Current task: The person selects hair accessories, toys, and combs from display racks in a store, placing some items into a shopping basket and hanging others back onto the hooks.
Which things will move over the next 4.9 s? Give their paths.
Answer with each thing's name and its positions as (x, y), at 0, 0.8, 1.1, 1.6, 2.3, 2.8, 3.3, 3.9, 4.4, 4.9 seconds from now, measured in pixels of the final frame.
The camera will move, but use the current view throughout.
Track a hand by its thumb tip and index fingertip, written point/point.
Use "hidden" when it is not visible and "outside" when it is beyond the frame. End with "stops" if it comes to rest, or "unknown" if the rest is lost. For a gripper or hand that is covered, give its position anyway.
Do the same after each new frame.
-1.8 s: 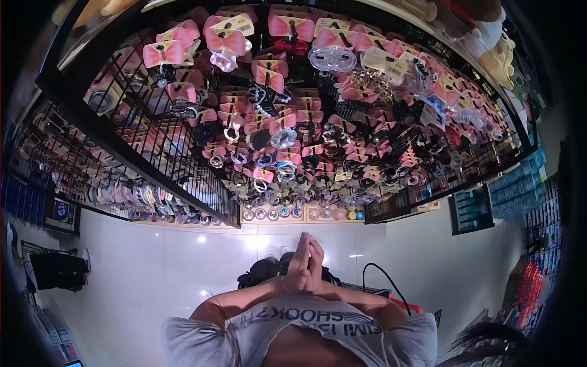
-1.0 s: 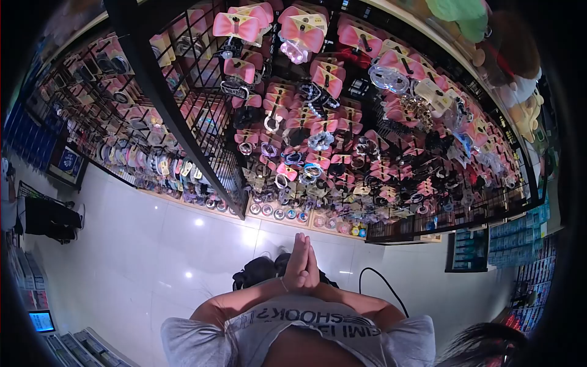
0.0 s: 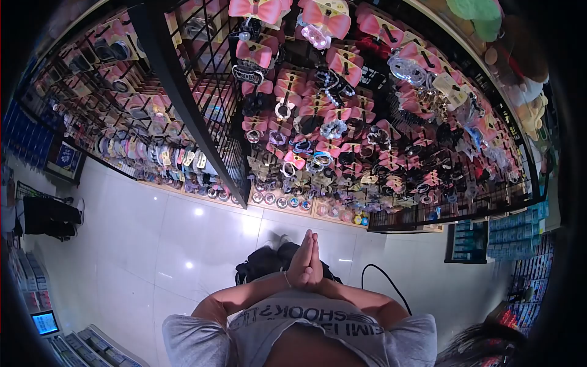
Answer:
black Chanel-logo hair clip: (249, 72) (249, 72) (249, 72) (249, 72) (249, 72) (248, 74) (245, 75) (244, 80) (255, 97) (322, 167)
left hand: (308, 272)/(309, 238) (310, 266)/(312, 233) (318, 262)/(320, 230) (317, 247)/(314, 218) (280, 227)/(275, 210) (246, 93)/(231, 77) (243, 88)/(231, 78) (238, 89)/(229, 78) (242, 103)/(235, 90) (314, 165)/(295, 137)

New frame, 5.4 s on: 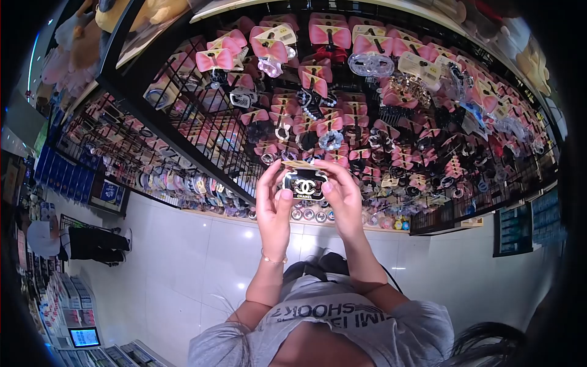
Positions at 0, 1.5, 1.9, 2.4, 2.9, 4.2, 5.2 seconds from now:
black Chanel-logo hair clip: (304, 185) (327, 197) (319, 201) (359, 221) (398, 269) (344, 318) (365, 322)
left hand: (287, 188)/(275, 164) (311, 201)/(310, 182) (299, 206)/(301, 190) (337, 222)/(340, 208) (399, 278)/(401, 264) (340, 316)/(340, 314) (349, 326)/(347, 326)
right hand: (321, 184)/(317, 162) (345, 183)/(328, 167) (337, 187)/(321, 172) (378, 223)/(388, 208) (397, 287)/(416, 275) (344, 319)/(346, 318) (357, 327)/(355, 325)

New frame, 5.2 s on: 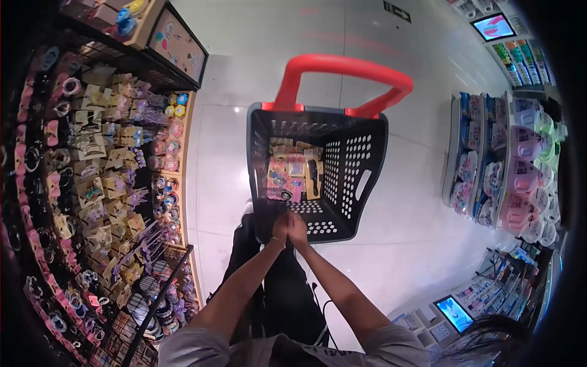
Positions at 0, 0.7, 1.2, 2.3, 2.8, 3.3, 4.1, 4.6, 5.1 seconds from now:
left hand: (291, 219)/(292, 218) outside/(107, 339) outside unknown
right hand: (289, 215)/(287, 213) (136, 349)/(116, 327) outside unknown

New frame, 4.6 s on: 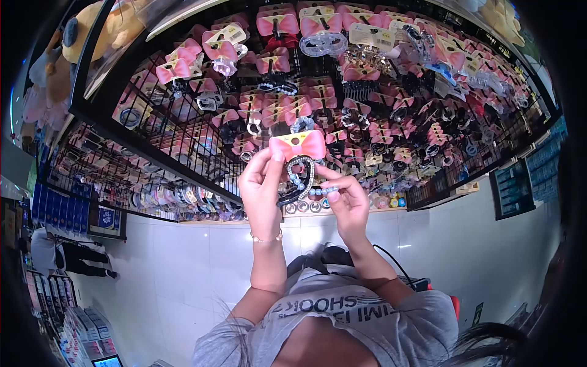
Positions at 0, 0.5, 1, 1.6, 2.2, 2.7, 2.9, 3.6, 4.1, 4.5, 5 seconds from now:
blue beaded hair claw on pink card: (302, 178) (296, 189) (311, 185) (314, 187) (311, 191) (317, 197) (372, 214) (435, 276) (425, 310) (369, 309) (374, 293)
left hand: (278, 154)/(282, 145) (272, 168)/(276, 161) (300, 192)/(301, 172) (290, 202)/(286, 188) (288, 205)/(286, 199) (299, 208)/(297, 197) (360, 235)/(359, 207) (430, 285)/(435, 277) (421, 310)/(423, 305) (368, 308)/(368, 307) (369, 292)/(370, 291)
right hand: (329, 193)/(324, 186) (325, 204)/(318, 196) (309, 210)/(319, 173) (330, 191)/(321, 171) (338, 194)/(319, 176) (341, 204)/(329, 183) (363, 232)/(391, 214) (439, 300)/(450, 293) (421, 319)/(422, 315) (368, 312)/(367, 310) (373, 296)/(374, 297)

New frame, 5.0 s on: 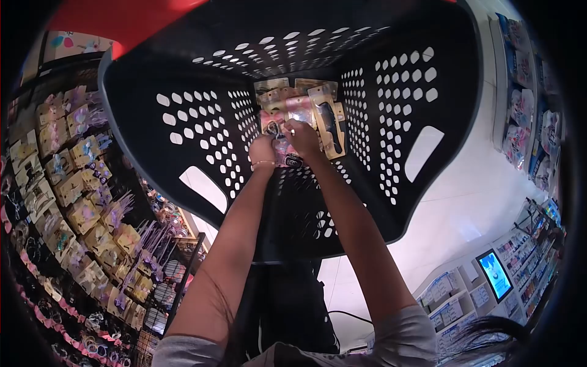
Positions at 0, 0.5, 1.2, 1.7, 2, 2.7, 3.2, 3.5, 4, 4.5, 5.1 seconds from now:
blue beaded hair claw on pink card: (276, 133) (271, 128) (178, 309) hidden hidden hidden hidden hidden hidden hidden hidden
left hand: (275, 142)/(274, 138) (273, 136)/(268, 131) (192, 319)/(203, 285) unknown
right hand: (286, 132)/(288, 127) (282, 141)/(277, 130) (198, 344)/(191, 312) unknown

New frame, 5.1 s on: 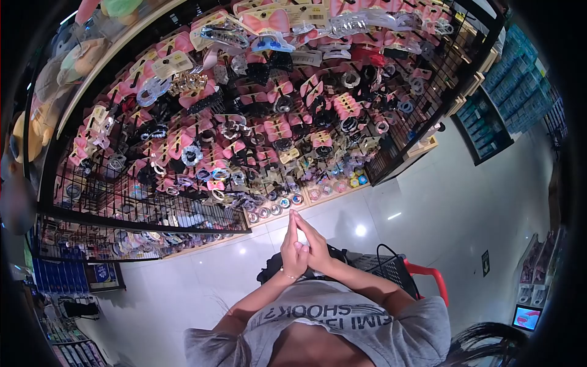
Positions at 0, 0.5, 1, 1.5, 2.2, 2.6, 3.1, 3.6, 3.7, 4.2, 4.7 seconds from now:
left hand: (304, 243)/(291, 216) (305, 239)/(292, 213) (310, 236)/(296, 213) (316, 236)/(305, 211) (306, 234)/(305, 212) (286, 237)/(284, 216) (259, 255)/(248, 236) (263, 284)/(238, 251) (262, 290)/(237, 254) (251, 300)/(242, 289) (256, 311)/(250, 302)
right hand: (296, 243)/(297, 219) (297, 238)/(299, 215) (298, 235)/(302, 213) (305, 235)/(312, 214) (300, 231)/(311, 212) (280, 236)/(291, 216) (253, 253)/(255, 236) (247, 263)/(244, 251) (247, 266)/(245, 254) (243, 287)/(248, 285) (251, 298)/(256, 298)

